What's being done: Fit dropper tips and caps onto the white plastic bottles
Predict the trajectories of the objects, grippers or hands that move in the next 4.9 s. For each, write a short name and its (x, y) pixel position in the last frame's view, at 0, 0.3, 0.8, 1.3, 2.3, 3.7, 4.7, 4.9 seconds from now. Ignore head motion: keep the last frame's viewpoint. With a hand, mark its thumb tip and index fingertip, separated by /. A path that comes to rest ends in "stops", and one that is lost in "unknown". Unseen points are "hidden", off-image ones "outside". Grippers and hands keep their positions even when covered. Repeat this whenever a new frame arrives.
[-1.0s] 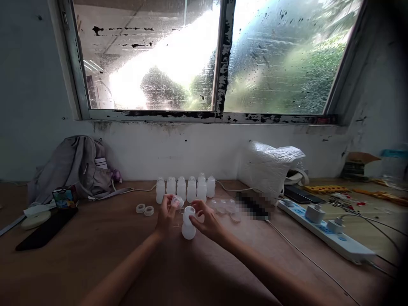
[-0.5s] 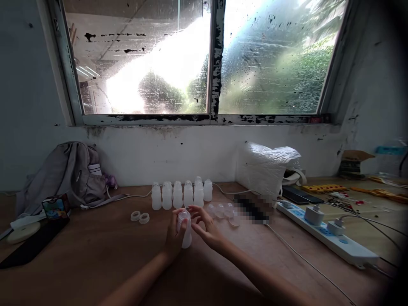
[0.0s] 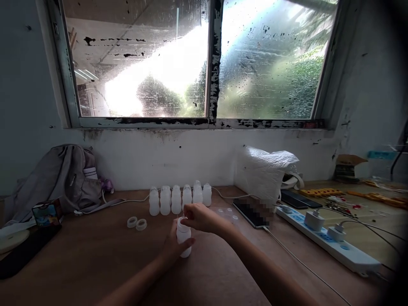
white plastic bottle: (184, 243) (183, 240) (178, 221) (176, 220) (174, 221) (183, 240) (177, 223) (172, 220)
white collar with clear tip: (184, 224) (187, 221) (189, 213) (187, 213) (185, 215) (188, 219) (182, 213) (178, 210)
left hand: (191, 237)/(185, 221) (194, 243)/(188, 227) (182, 231)/(180, 216) (181, 232)/(179, 215) (179, 233)/(179, 217) (187, 221)/(195, 230) (184, 234)/(180, 221) (181, 227)/(175, 218)
right hand: (183, 223)/(186, 221) (190, 219)/(190, 217) (195, 212)/(191, 208) (192, 212)/(193, 210) (190, 209)/(198, 215) (183, 208)/(179, 207) (193, 198)/(192, 201) (204, 201)/(206, 203)

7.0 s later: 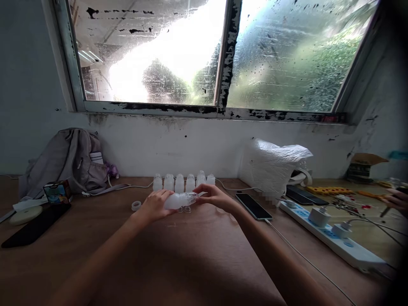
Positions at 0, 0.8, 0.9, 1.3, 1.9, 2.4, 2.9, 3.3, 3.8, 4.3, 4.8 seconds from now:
white plastic bottle: (172, 201) (172, 203) (173, 202) (174, 202) (176, 200) (178, 203) (193, 154) (191, 178) stops
white collar with clear tip: (184, 200) (184, 201) (184, 201) (187, 199) (186, 196) (187, 198) (201, 148) hidden hidden hidden hidden
clear dome cap: (191, 198) (191, 199) (191, 199) (194, 197) (193, 193) (192, 194) (206, 146) (192, 169) stops
white screw collar ring: hidden hidden hidden hidden hidden hidden hidden hidden (146, 206) (150, 205) (175, 205)
left hand: (177, 211)/(175, 196) (177, 212)/(176, 197) (176, 212)/(175, 197) (178, 210)/(177, 197) (181, 208)/(176, 196) (184, 214)/(177, 199) (164, 205)/(165, 198) (160, 208)/(160, 202) (148, 209)/(146, 203) (151, 206)/(151, 204) (175, 209)/(178, 203)
right hand: (198, 200)/(194, 193) (197, 201)/(193, 194) (196, 202)/(193, 195) (199, 202)/(196, 194) (197, 195)/(192, 188) (192, 193)/(189, 190) (205, 146)/(208, 141) (190, 168)/(190, 164) (190, 173)/(189, 170) (190, 194)/(190, 193) (188, 208)/(187, 207)

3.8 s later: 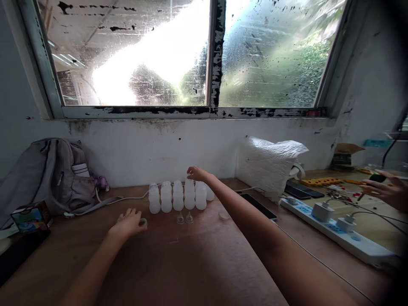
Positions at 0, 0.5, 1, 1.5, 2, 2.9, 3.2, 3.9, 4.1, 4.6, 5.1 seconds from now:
white screw collar ring: (143, 224) (147, 221) (176, 221) (182, 232) (180, 240) (183, 226) (182, 226) (180, 226) (182, 226) (181, 229) (181, 229)
clear silicone tip: (189, 218) (189, 218) (190, 217) (183, 241) (181, 240) (183, 227) (182, 228) (181, 228) (182, 229) stops
left hand: (145, 226)/(142, 219) (148, 223)/(148, 220) (177, 225)/(180, 216) (184, 237)/(185, 224) (186, 245)/(181, 234) (182, 228)/(180, 222) (181, 231)/(181, 224) (180, 231)/(179, 225) (181, 226)/(181, 225) (181, 226)/(179, 232) (180, 227)/(179, 228)
right hand: (189, 178)/(187, 175) (191, 203)/(191, 202) (190, 220)/(189, 218) (196, 224)/(189, 222) (195, 226)/(188, 224) (186, 228)/(188, 231) (186, 230)/(184, 222) (185, 230)/(181, 225) (184, 226)/(180, 225) (183, 225)/(180, 229) (184, 229)/(182, 227)

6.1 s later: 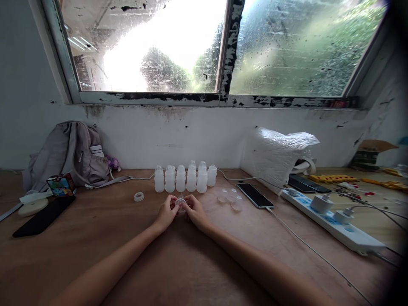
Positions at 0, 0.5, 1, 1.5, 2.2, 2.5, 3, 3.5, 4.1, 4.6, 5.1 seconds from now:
white screw collar ring: (180, 203) (177, 205) (181, 204) (174, 213) (167, 202) (166, 202) (166, 202) (163, 199) (175, 196) (175, 195) (182, 195)
clear silicone tip: (180, 205) (181, 205) (181, 205) (175, 212) (168, 201) (167, 201) (166, 200) (163, 198) (176, 192) (176, 191) (183, 190)
white plastic bottle: hidden hidden hidden (180, 167) (180, 167) (181, 166) (179, 162) (180, 182) (176, 208) (175, 210) (182, 207)
left hand: (181, 203)/(178, 201) (174, 198)/(179, 198) (183, 203)/(185, 202) (177, 213)/(177, 208) (168, 201)/(169, 199) (167, 201)/(168, 199) (166, 200)/(167, 198) (164, 198)/(164, 197) (177, 193)/(178, 189) (176, 196)/(176, 188) (191, 216)/(186, 196)
right hand: (183, 202)/(183, 201) (184, 201)/(184, 203) (187, 198)/(186, 202) (188, 195)/(187, 198) (187, 165)/(184, 163) (186, 170)/(183, 166) (185, 157)/(185, 156) (184, 172)/(183, 169) (172, 213)/(172, 203) (177, 210)/(175, 188) (182, 192)/(181, 193)

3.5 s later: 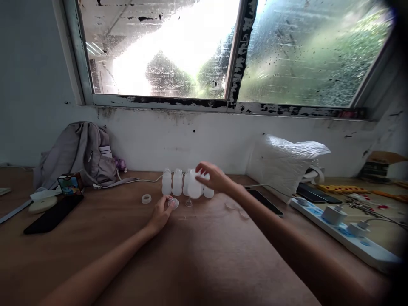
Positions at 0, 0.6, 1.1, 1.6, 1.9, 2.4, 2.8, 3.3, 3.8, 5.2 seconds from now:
white screw collar ring: (173, 203) (187, 200) (187, 199) (195, 199) (193, 194) (201, 196) (203, 197) (205, 200) (202, 199) (202, 194)
clear silicone tip: (173, 201) (188, 197) (187, 195) (196, 194) (195, 190) (203, 192) (206, 194) (208, 196) (205, 195) (205, 190)
white plastic bottle: (194, 186) (187, 213) (188, 214) (194, 212) (191, 211) (194, 211) (194, 211) (195, 213) (191, 211) (192, 208)
left hand: (174, 202)/(174, 201) (188, 197)/(189, 194) (188, 200)/(187, 192) (203, 222)/(197, 201) (198, 212)/(193, 202) (197, 210)/(196, 205) (196, 207)/(198, 210) (196, 208)/(198, 213) (193, 206)/(198, 210) (195, 204)/(201, 206)
right hand: (197, 177)/(196, 174) (183, 217)/(181, 207) (189, 215)/(186, 192) (195, 196)/(193, 197) (201, 190)/(196, 187) (208, 192)/(203, 188) (211, 195)/(205, 190) (207, 192)/(211, 197) (207, 194)/(206, 196) (203, 193)/(194, 185)

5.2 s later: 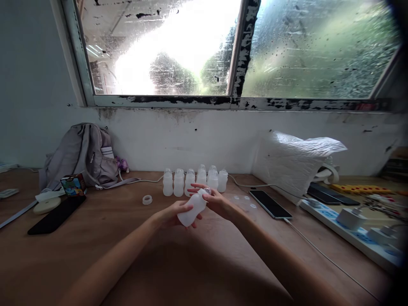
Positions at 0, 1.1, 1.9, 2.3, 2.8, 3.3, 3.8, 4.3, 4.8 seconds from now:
white screw collar ring: (202, 196) (199, 203) (189, 197) (191, 199) (198, 205) (199, 204) (199, 205) (200, 205) (204, 211)
clear silicone tip: (205, 192) (200, 201) (191, 193) (194, 195) (202, 201) (203, 202) (204, 202) (205, 202) (210, 208)
clear dome cap: hidden (236, 207) (236, 207) (229, 197) (223, 189) (208, 199) (206, 201) (206, 202) (211, 208)
left hand: (194, 207)/(201, 208) (200, 225)/(197, 212) (195, 211)/(188, 202) (194, 212)/(188, 205) (197, 219)/(189, 205) (197, 220)/(191, 206) (197, 219)/(191, 206) (198, 219)/(193, 208) (199, 224)/(197, 209)
right hand: (202, 195)/(194, 187) (189, 203)/(190, 201) (198, 191)/(197, 190) (217, 191)/(217, 190) (225, 186)/(224, 188) (209, 191)/(211, 195) (210, 196)/(207, 194) (213, 201)/(206, 195) (214, 182)/(207, 191)

